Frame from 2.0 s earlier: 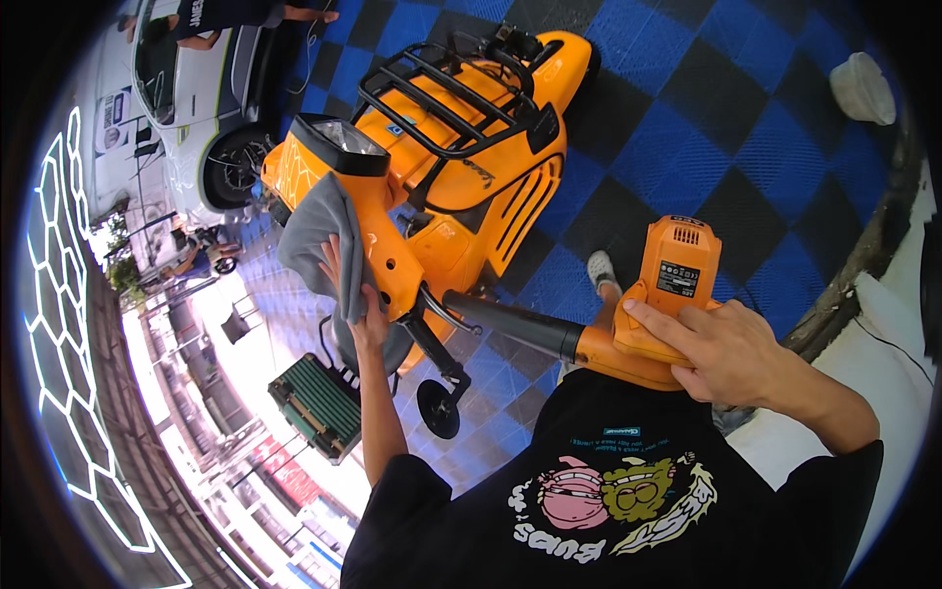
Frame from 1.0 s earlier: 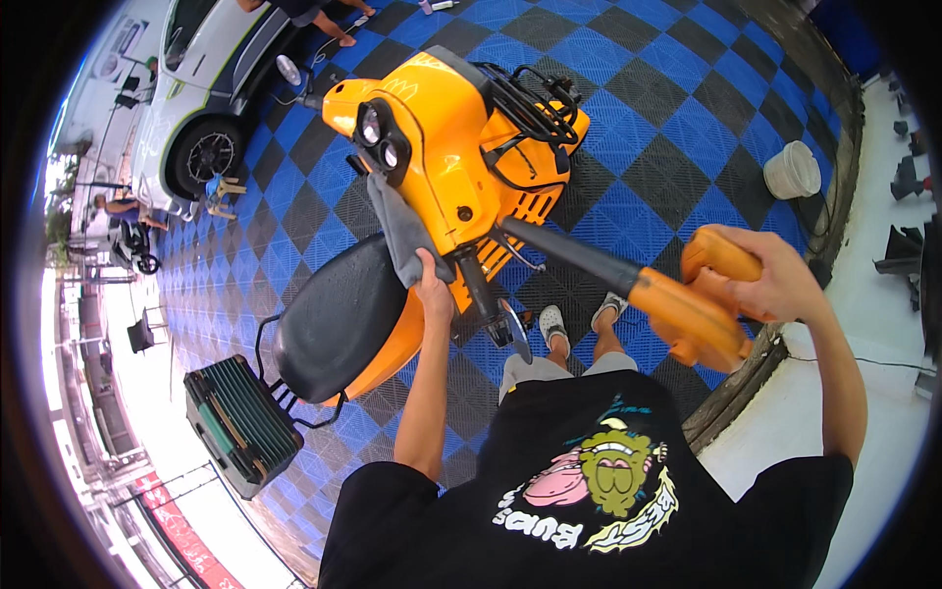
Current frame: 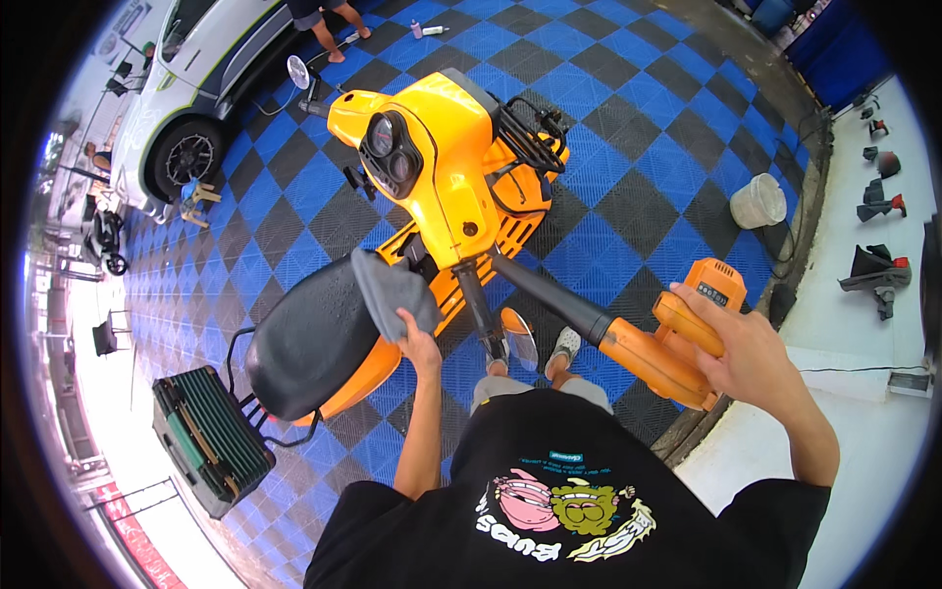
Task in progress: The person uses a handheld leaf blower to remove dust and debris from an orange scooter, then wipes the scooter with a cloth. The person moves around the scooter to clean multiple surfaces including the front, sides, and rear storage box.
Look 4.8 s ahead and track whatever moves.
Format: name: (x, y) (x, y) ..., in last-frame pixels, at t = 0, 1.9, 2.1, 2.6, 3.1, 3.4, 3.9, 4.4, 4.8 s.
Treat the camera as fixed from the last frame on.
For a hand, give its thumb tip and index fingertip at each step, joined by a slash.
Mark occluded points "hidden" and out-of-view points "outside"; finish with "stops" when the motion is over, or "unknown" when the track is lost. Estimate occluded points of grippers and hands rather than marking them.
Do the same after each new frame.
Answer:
orange handheld leaf blower: (655, 356) (568, 529) (594, 534) (671, 448) (611, 311) (605, 294) (614, 287) (611, 289) (623, 289)
gray microfiber cloth: (393, 294) (489, 309) (488, 306) (491, 288) (489, 266) (452, 313) (454, 352) (452, 385) (449, 351)
left hand: (403, 314)/(396, 311) (485, 328)/(497, 316) (475, 317)/(489, 305) (464, 277)/(484, 274) (435, 276)/(453, 270) (414, 302)/(427, 297) (421, 357)/(429, 353) (421, 372)/(429, 369) (421, 358)/(434, 356)
right hand: (707, 353)/(681, 289) (658, 548)/(640, 443) (682, 549)/(671, 451) (730, 452)/(739, 412) (651, 316)/(656, 301) (639, 308)/(638, 288) (643, 296)/(640, 276) (638, 297)/(635, 278) (647, 275)/(646, 277)

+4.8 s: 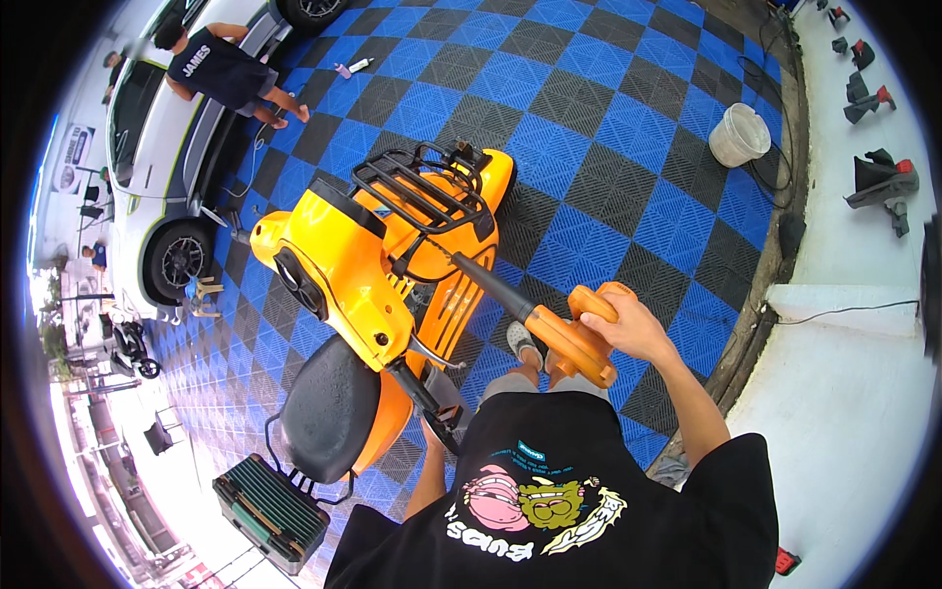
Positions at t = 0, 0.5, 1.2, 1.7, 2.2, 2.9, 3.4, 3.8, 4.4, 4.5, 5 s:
orange handheld leaf blower: (562, 336) (557, 347) (562, 330) (568, 307) (568, 292) (569, 282) (571, 285) (565, 300) (531, 318) (525, 320) (505, 313)
gray microfiber cloth: (446, 395) (443, 393) (438, 402) (474, 428) (484, 437) hidden hidden (496, 414) (499, 418) (498, 422) (485, 401)
left hand: (422, 409)/(434, 402) (427, 402)/(438, 400) (423, 411)/(423, 412) (458, 439)/(454, 437) (472, 446)/(466, 453) unknown
right hand: (584, 318)/(591, 311) (581, 331)/(590, 313) (577, 314)/(590, 304) (575, 289)/(586, 286) (574, 274)/(583, 274) (572, 263)/(580, 257) (580, 262)/(584, 260) (577, 279)/(573, 273) (545, 299)/(552, 293) (539, 300)/(549, 297) (511, 279)/(523, 283)

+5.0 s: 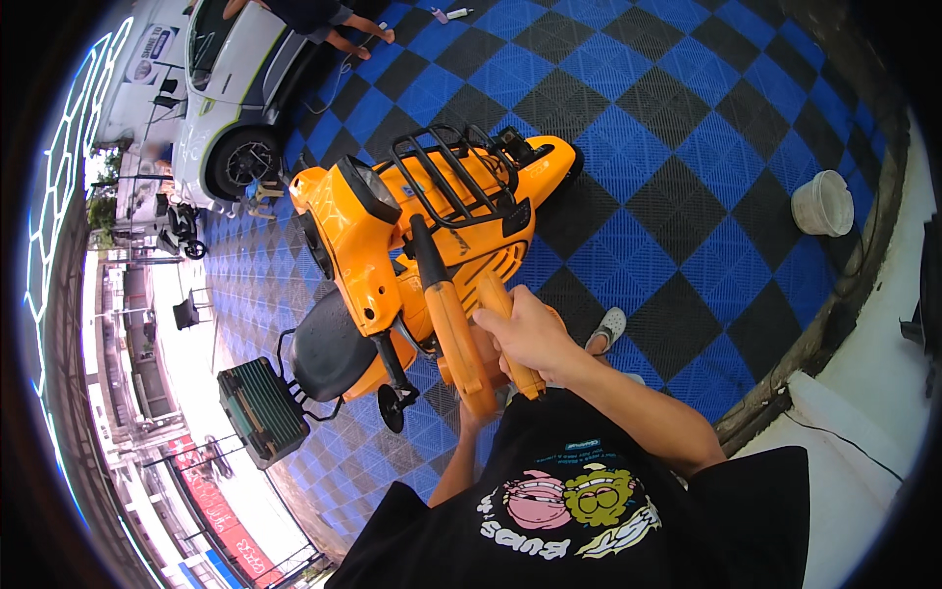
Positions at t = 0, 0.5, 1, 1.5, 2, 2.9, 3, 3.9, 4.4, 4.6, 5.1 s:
orange handheld leaf blower: (464, 336) (491, 334) (527, 305) (509, 280) (497, 241) (509, 138) (502, 133) (547, 171) (557, 186) (559, 171) (526, 128)
gray microfiber cloth: (469, 380) (456, 354) (277, 308) (312, 176) (338, 152) (347, 169) (347, 170) (359, 179) (359, 177) (354, 173) (337, 154)
left hand: (482, 387)/(484, 377) (449, 368)/(447, 368) (241, 343)/(248, 346) (316, 179)/(319, 177) (320, 160)/(329, 163) (335, 170)/(335, 178) (333, 173)/(333, 181) (350, 172)/(343, 188) (349, 171)/(345, 186) (346, 166)/(345, 179) (331, 165)/(329, 174)
right hand: (476, 310)/(497, 311) (518, 324)/(533, 316) (558, 291)/(564, 263) (550, 262)/(544, 233) (534, 217)/(537, 207) (518, 118)/(537, 133) (508, 115)/(532, 128) (549, 155)/(560, 161) (566, 166)/(571, 171) (570, 148)/(573, 156) (532, 108)/(539, 112)

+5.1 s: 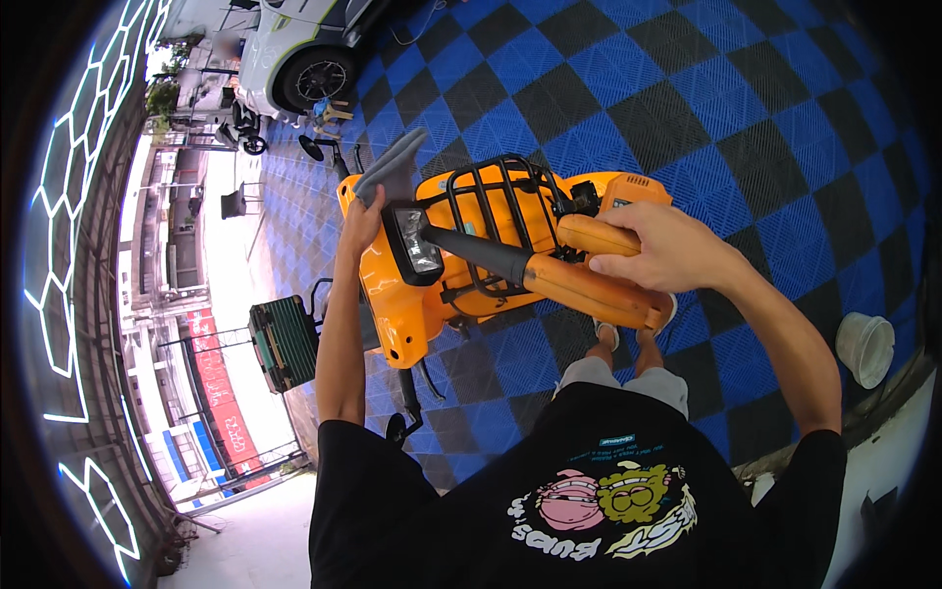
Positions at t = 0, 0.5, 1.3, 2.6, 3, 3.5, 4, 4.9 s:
orange handheld leaf blower: (581, 283) (589, 277) (516, 260) (533, 228) (547, 260) (603, 308) (611, 268) (649, 331)
gray microfiber cloth: (390, 168) (355, 162) (363, 183) (357, 188) (348, 187) (324, 224) (508, 348) (599, 331)
black folding scooter luggage rack: (500, 218) (500, 218) (500, 218) (500, 218) (500, 218) (500, 218) (505, 226) (573, 199)
left hand: (381, 185)/(380, 185) (330, 181)/(333, 180) (338, 209)/(343, 194) (334, 218)/(343, 201) (329, 223)/(331, 208) (302, 258)/(296, 241) (494, 292)/(494, 302) (633, 311)/(597, 254)
right hand: (597, 269)/(609, 254) (598, 256)/(617, 226) (519, 221)/(514, 165) (528, 182)/(538, 148) (547, 215)/(560, 184) (604, 271)/(608, 235) (608, 220)/(608, 193) (684, 275)/(668, 194)

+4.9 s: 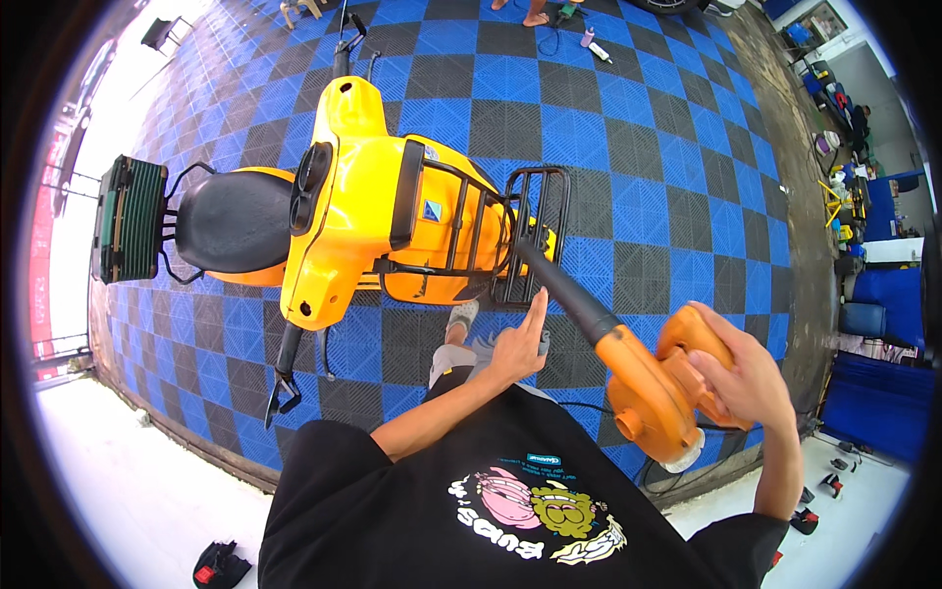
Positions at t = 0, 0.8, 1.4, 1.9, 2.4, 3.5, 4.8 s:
orange handheld leaf blower: (648, 383) (568, 335) (560, 300) (549, 321) (533, 407) (569, 493) (579, 383)
gray microfiber cloth: (508, 358) (487, 361) (475, 357) (480, 352) (480, 341) (479, 329) (465, 353)
black folding scooter luggage rack: (530, 236) (541, 239) (544, 240) (544, 239) (534, 232) (523, 231) (486, 228)
left hand: (542, 352)/(538, 294) (540, 359)/(549, 317) (535, 359)/(553, 311) (535, 356)/(549, 318) (545, 331)/(543, 292) (524, 331)/(523, 280) (471, 337)/(451, 277)
right hand: (698, 359)/(694, 307) (586, 286)/(594, 254) (586, 249)/(609, 222) (587, 282)/(607, 246) (569, 359)/(592, 319) (623, 480)/(649, 433) (611, 375)/(625, 336)

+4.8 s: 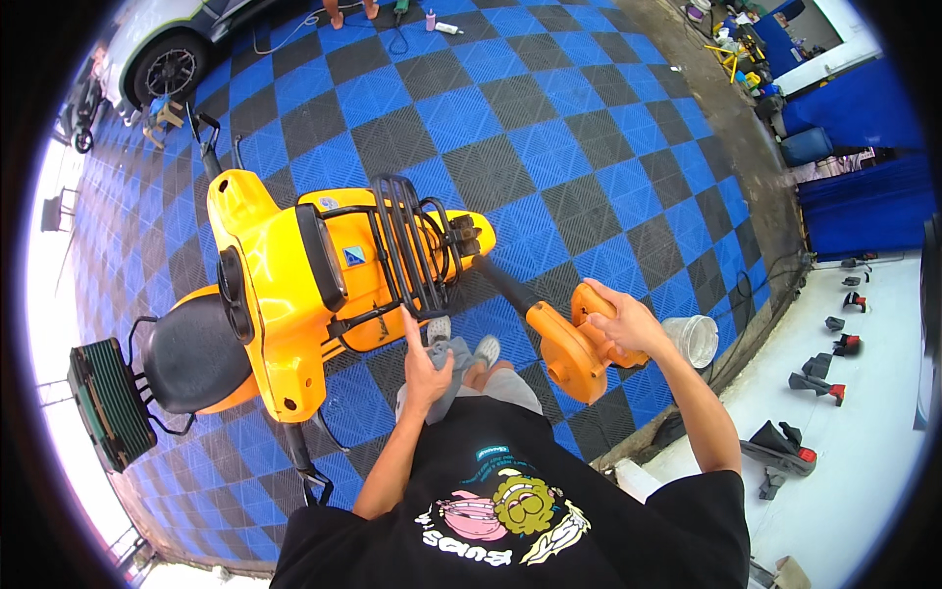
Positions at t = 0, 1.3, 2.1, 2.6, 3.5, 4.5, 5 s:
orange handheld leaf blower: (567, 342) (525, 374) (514, 411) (515, 388) (590, 325) (611, 249) (580, 172)
gray microfiber cloth: (450, 368) (414, 384) (400, 410) (406, 406) (404, 398) (391, 398) (422, 396)
left hand: (448, 350)/(401, 307) (403, 353)/(362, 315) (397, 375)/(390, 366) (413, 377)/(397, 376) (383, 366)/(373, 373) (403, 389)/(391, 405) (433, 387)/(424, 405)
right hand: (592, 319)/(587, 278) (539, 383)/(551, 360) (537, 422)/(544, 396) (535, 395)/(545, 373) (607, 323)/(601, 302) (626, 242)/(610, 214) (586, 155)/(556, 138)

